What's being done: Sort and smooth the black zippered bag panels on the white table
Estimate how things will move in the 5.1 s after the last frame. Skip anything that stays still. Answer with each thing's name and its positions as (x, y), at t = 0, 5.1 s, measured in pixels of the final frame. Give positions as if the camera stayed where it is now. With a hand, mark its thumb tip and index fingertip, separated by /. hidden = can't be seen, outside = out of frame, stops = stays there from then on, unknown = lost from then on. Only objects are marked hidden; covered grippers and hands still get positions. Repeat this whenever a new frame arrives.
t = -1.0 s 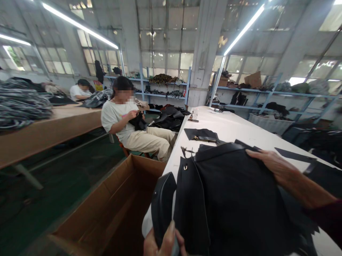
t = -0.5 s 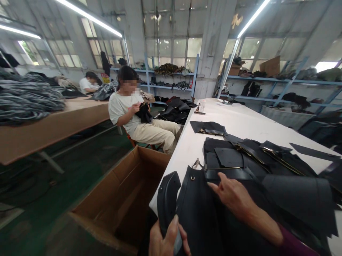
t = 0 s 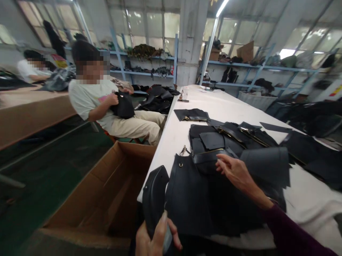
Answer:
black handheld tool with grey grip: (156, 204) (195, 187)
black zippered bag panel with gold ring: (216, 193) (244, 197)
left hand: (170, 209)/(174, 230) (196, 191)/(198, 197)
right hand: (220, 162)/(216, 159) (259, 204)/(247, 199)

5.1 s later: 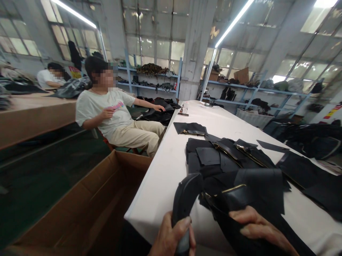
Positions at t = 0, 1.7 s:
black handheld tool with grey grip: (185, 206) (157, 227)
black zippered bag panel with gold ring: (235, 220) (208, 241)
left hand: (184, 211)/(187, 218) (168, 242)/(169, 247)
right hand: (249, 229)/(238, 223) outside

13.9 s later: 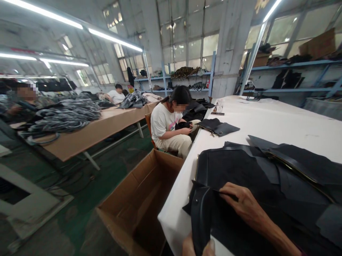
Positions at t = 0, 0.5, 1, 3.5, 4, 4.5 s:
black handheld tool with grey grip: hidden hidden (211, 212) hidden hidden (181, 243)
black zippered bag panel with leather trim: (238, 188) (242, 197) (248, 201) (236, 194) (237, 199) (250, 217)
right hand: (221, 194)/(219, 200) (225, 192)/(224, 200) (227, 193)/(230, 203) (213, 175)/(214, 190) (209, 185)/(210, 193) (280, 193)/(270, 193)

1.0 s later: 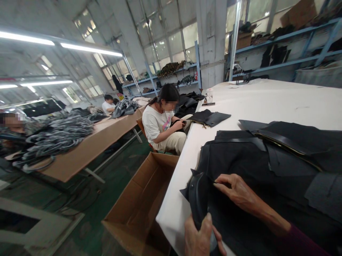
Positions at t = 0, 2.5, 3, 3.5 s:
black handheld tool with grey grip: (200, 205) hidden hidden (171, 242)
black zippered bag panel with leather trim: (235, 186) (223, 181) (226, 187) (237, 202)
right hand: (215, 183)/(219, 192) (201, 168)/(205, 182) (199, 178)/(202, 186) (260, 173)/(253, 175)

